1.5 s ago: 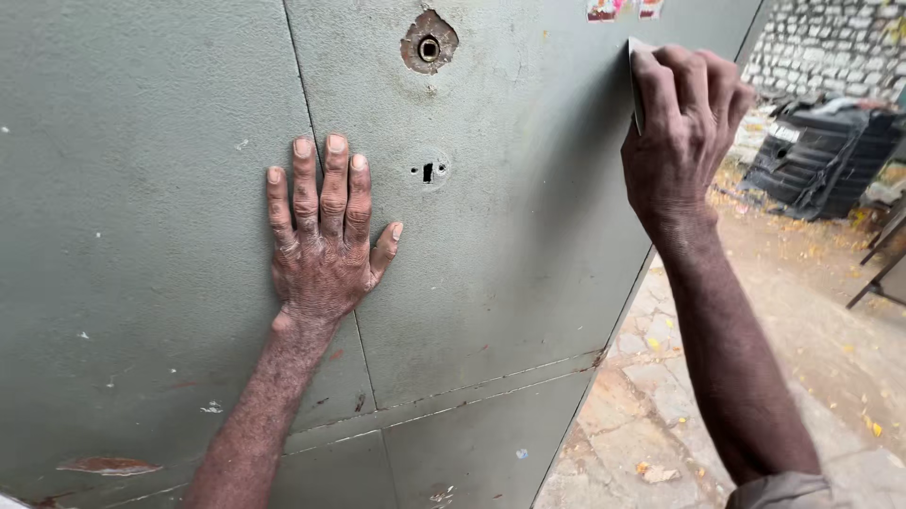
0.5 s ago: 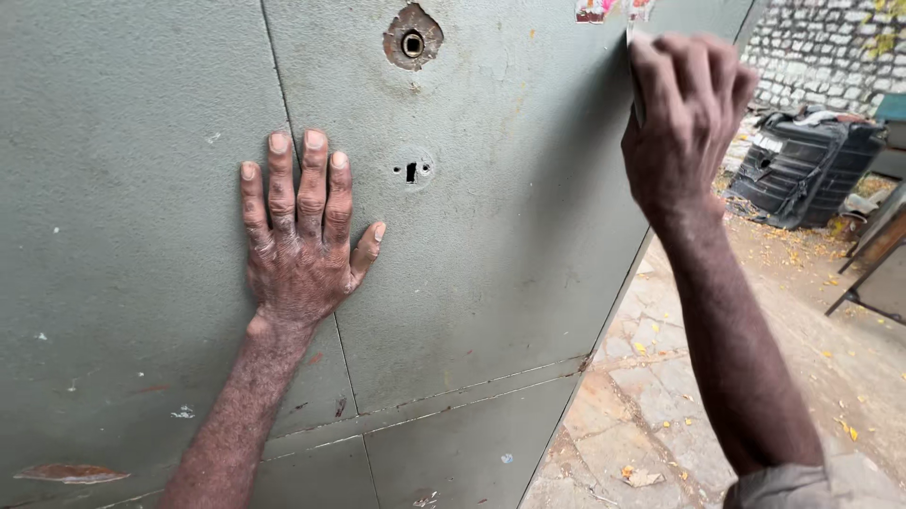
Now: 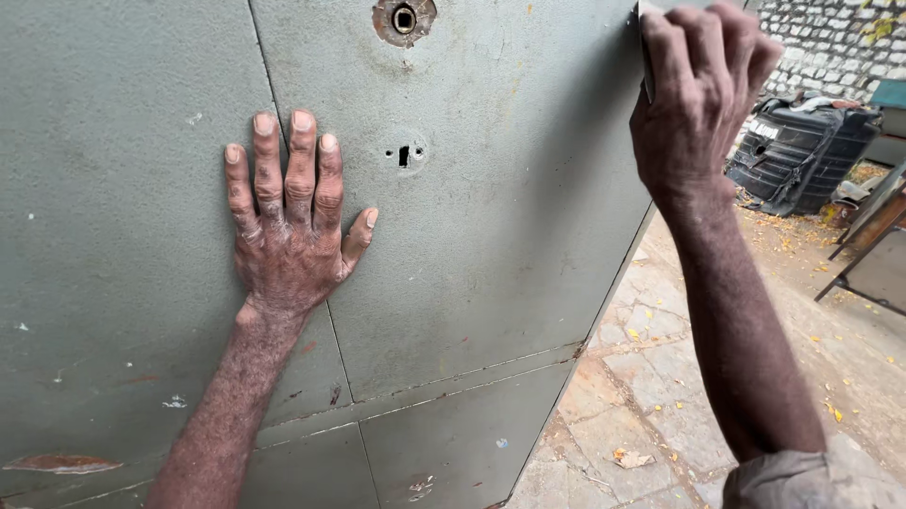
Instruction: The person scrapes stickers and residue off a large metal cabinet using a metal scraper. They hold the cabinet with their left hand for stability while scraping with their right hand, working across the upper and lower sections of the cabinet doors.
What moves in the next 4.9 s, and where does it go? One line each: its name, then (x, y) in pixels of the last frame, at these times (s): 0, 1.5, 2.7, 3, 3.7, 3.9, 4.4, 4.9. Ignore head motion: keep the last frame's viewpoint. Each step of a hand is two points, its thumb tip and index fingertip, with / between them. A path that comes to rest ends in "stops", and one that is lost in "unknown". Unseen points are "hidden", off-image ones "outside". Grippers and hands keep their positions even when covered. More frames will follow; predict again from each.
flat metal scraper: (647, 49) (659, 24) (646, 8) (636, 36) (663, 40) (674, 21) (672, 34) (664, 35)
right hand: (677, 22)/outside (695, 7)/outside (657, 7)/outside (674, 1)/outside (686, 14)/(681, 3) (684, 14)/(684, 4) (690, 16)/(690, 3) (684, 21)/outside

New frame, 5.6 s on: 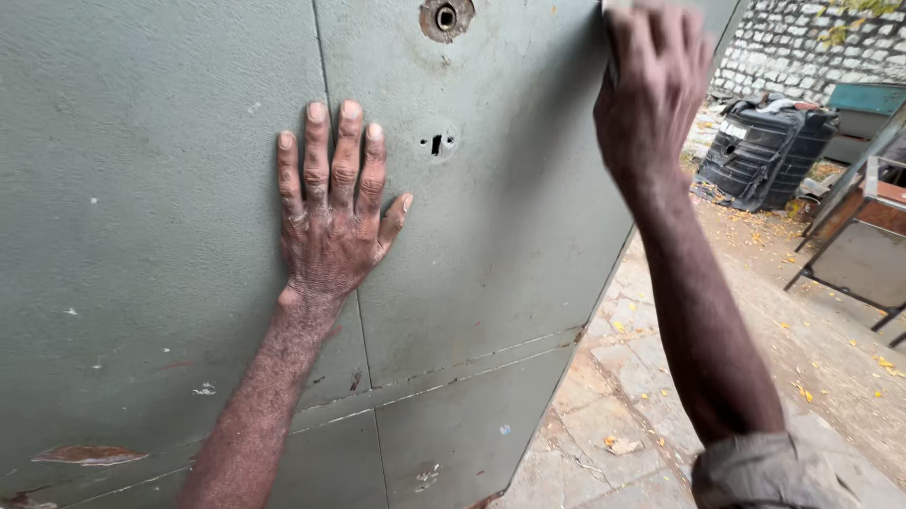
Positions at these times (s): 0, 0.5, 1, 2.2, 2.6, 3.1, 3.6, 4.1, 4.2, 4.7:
flat metal scraper: (612, 35) (604, 60) (609, 38) (514, 153) (640, 71) (610, 56) (549, 126) outside outside outside
left hand: (410, 199)/(378, 129) (411, 196)/(379, 129) (415, 198)/(384, 135) (415, 200)/(385, 136) (410, 200)/(380, 137) (413, 199)/(383, 135) (429, 184)/(383, 108) (294, 321)/(232, 267) (298, 321)/(237, 267) (305, 323)/(247, 268)
right hand: (631, 43)/(621, 13) (622, 45)/(612, 18) (626, 31)/(614, 4) (560, 130)/(542, 114) (624, 81)/(629, 54) (644, 35)/(636, 16) (533, 130)/(531, 114) (237, 56)/(193, 24) (190, 21)/outside outside

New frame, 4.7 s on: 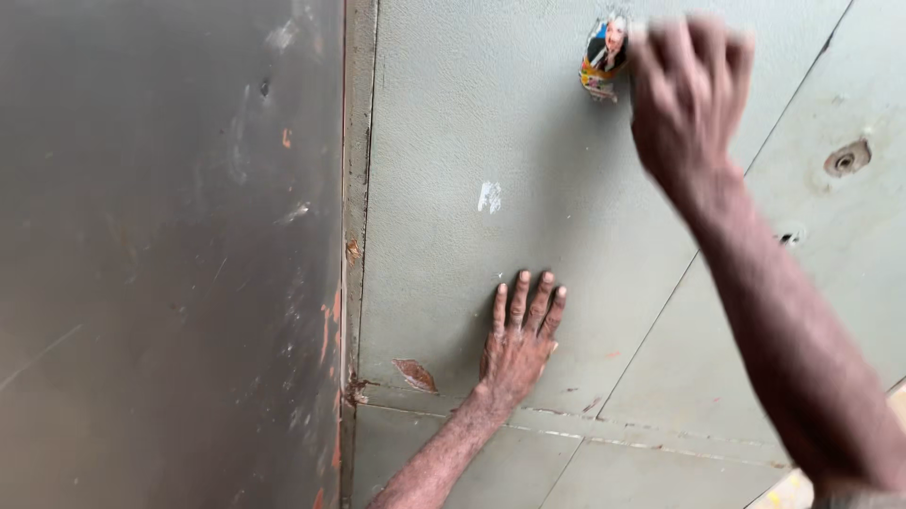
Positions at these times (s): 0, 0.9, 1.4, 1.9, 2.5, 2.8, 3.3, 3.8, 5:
flat metal scraper: (640, 42) (604, 86) (596, 87) (581, 123) (606, 108) (612, 80) (587, 106) (575, 125) hidden
left hand: (559, 343)/(560, 287) (549, 349)/(565, 292) (519, 330)/(560, 288) (513, 332)/(563, 290) (502, 328)/(561, 291) (506, 327)/(561, 293) (497, 327)/(557, 291) (495, 327)/(560, 292) (508, 330)/(559, 292)
right hand: (641, 82)/(639, 76) (621, 107)/(615, 101) (608, 106)/(600, 96) (617, 98)/(595, 86) (621, 123)/(606, 115) (617, 125)/(604, 114) (611, 109)/(599, 98) (605, 110)/(595, 97) (654, 88)/(634, 82)

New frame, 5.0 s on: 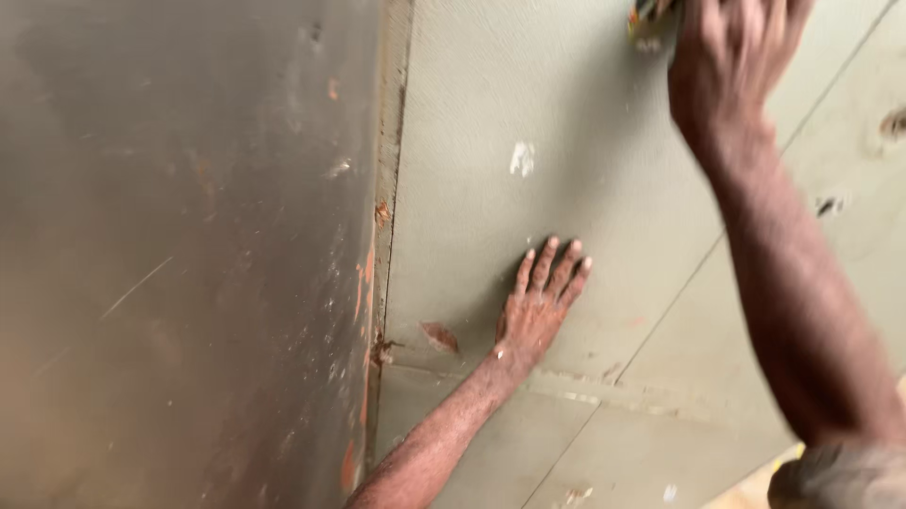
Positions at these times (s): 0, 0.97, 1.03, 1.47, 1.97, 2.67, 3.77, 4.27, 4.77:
flat metal scraper: hidden (626, 39) (624, 54) hidden hidden outside (477, 343) (460, 330) (496, 313)
left hand: (531, 296)/(587, 257) (519, 294)/(592, 259) (521, 293)/(592, 258) (527, 292)/(591, 261) (541, 301)/(588, 261) (605, 432)/(587, 387) outside outside outside
right hand: (708, 30)/(685, 23) (654, 41)/(643, 30) (650, 50)/(641, 35) (663, 39)/(654, 22) (611, 127)/(605, 107) outside (493, 364)/(497, 364) (471, 344)/(471, 344) (494, 339)/(485, 329)

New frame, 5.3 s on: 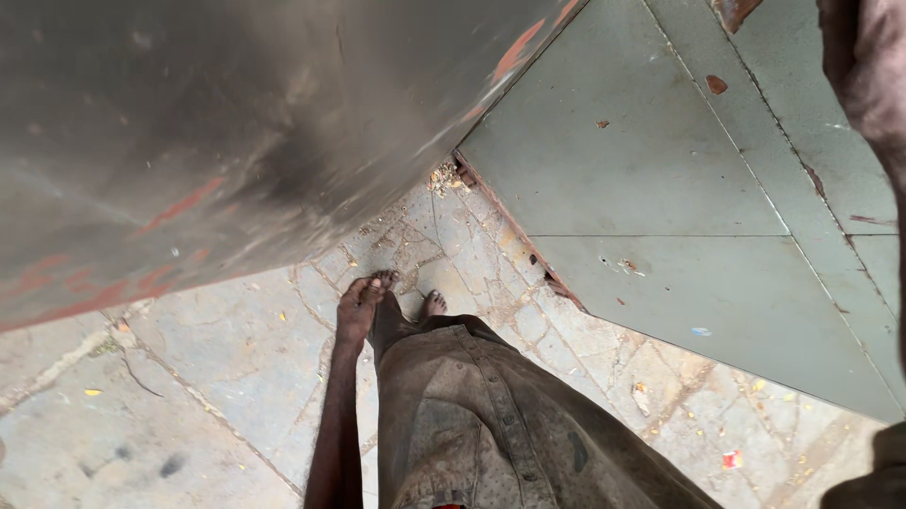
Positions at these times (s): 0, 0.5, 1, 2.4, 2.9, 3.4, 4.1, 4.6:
flat metal scraper: hidden hidden hidden (574, 399) (534, 422) (569, 398) (600, 416) (852, 470)
left hand: (381, 270)/(387, 271) (379, 302)/(385, 302) (370, 309)/(374, 308) unknown
right hand: (798, 36)/(817, 24) (777, 28)/(808, 12) unknown

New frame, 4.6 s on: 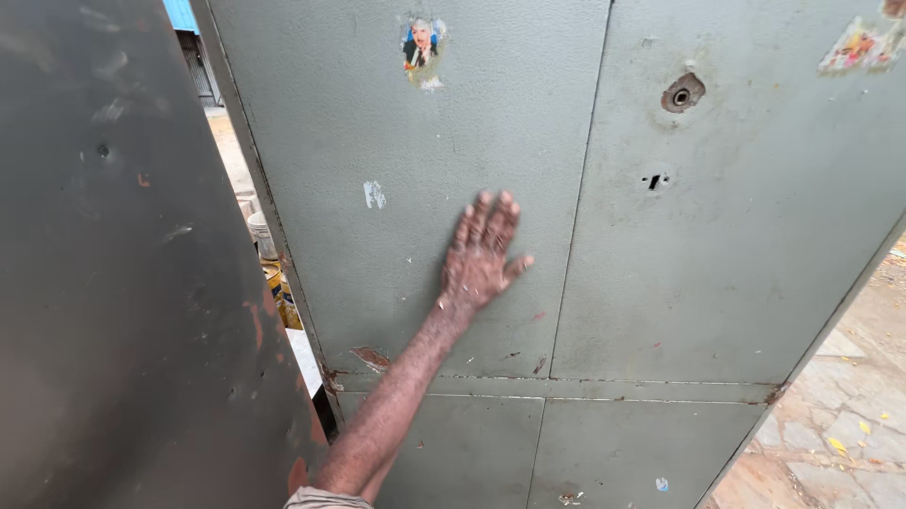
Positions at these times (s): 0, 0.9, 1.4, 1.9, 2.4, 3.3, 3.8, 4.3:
flat metal scraper: (690, 480) outside (710, 13) outside outside (821, 7) (778, 42) (835, 130)
left hand: (531, 262)/(513, 208) (530, 217)/(502, 165) (527, 218)/(500, 167) (525, 219)/(498, 167) (525, 219)/(499, 167) (522, 220)/(498, 168) (518, 221)/(494, 169) (514, 221)/(487, 169)

